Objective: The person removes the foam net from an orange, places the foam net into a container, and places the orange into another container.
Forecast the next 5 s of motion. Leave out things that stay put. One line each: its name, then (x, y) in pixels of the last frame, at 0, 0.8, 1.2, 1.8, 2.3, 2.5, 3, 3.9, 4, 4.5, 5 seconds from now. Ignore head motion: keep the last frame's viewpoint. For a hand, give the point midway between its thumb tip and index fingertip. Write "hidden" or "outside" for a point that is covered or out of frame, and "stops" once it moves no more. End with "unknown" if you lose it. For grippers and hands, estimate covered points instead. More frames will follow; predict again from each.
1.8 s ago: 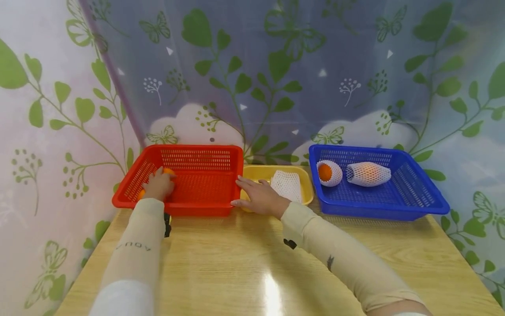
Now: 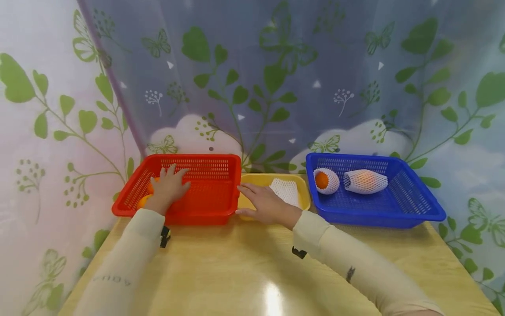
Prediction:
left hand: (192, 176) (257, 174) (293, 189) (316, 201) (317, 205) (317, 205) (317, 206) (316, 206) (316, 206) (318, 205) (313, 195)
right hand: (238, 197) (283, 193) (308, 177) (319, 172) (317, 177) (318, 179) (322, 181) (324, 185) (324, 183) (330, 182) (329, 187)

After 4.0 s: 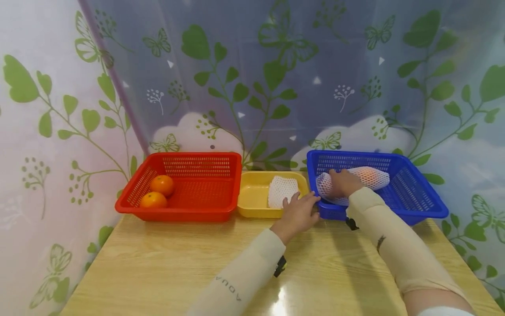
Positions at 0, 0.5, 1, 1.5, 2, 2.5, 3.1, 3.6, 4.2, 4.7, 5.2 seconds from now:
orange: (327, 184) (332, 180) (330, 183) (315, 199) (289, 218) (278, 244) (275, 252) (274, 251) (275, 256) stops
white foam net: (327, 185) (332, 183) (331, 187) (311, 203) (287, 220) (275, 247) (273, 256) (273, 256) (274, 257) (273, 255) (274, 252)
left hand: (316, 203) (318, 202) (313, 192) (302, 190) (285, 213) (276, 236) (275, 241) (273, 241) (273, 241) (273, 236) (272, 237)
right hand: (325, 180) (331, 179) (328, 184) (309, 199) (288, 217) (276, 241) (274, 246) (274, 243) (275, 239) stops

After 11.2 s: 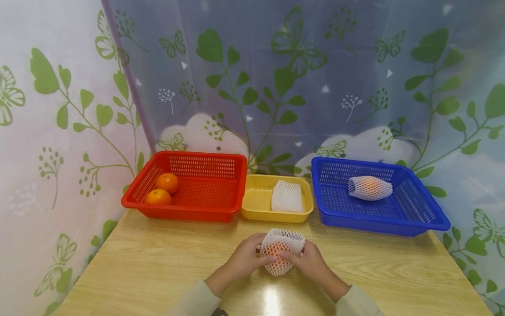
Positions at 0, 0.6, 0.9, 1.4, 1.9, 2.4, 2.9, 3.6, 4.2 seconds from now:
white foam net: (281, 250) (282, 248) (282, 248) (282, 247) (282, 246) (282, 244) (282, 243) stops

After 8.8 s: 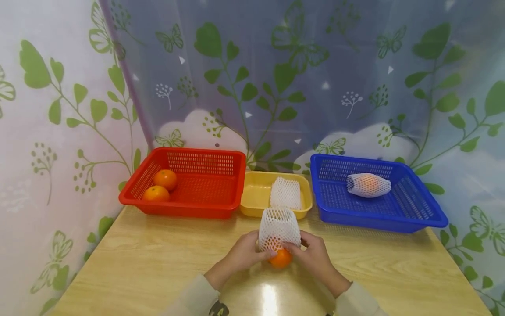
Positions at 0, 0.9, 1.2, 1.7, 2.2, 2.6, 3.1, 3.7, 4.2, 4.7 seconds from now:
white foam net: (279, 228) (275, 221) (278, 222) (291, 198) (278, 176) (279, 178) (283, 186) stops
left hand: (275, 238) (273, 234) (282, 235) (281, 239) (280, 244) (280, 245) (278, 244) (277, 244) (276, 248) (274, 251)
right hand: (283, 235) (287, 225) (286, 227) (297, 208) (289, 182) (288, 179) (290, 187) (282, 192) (274, 191) (246, 190)

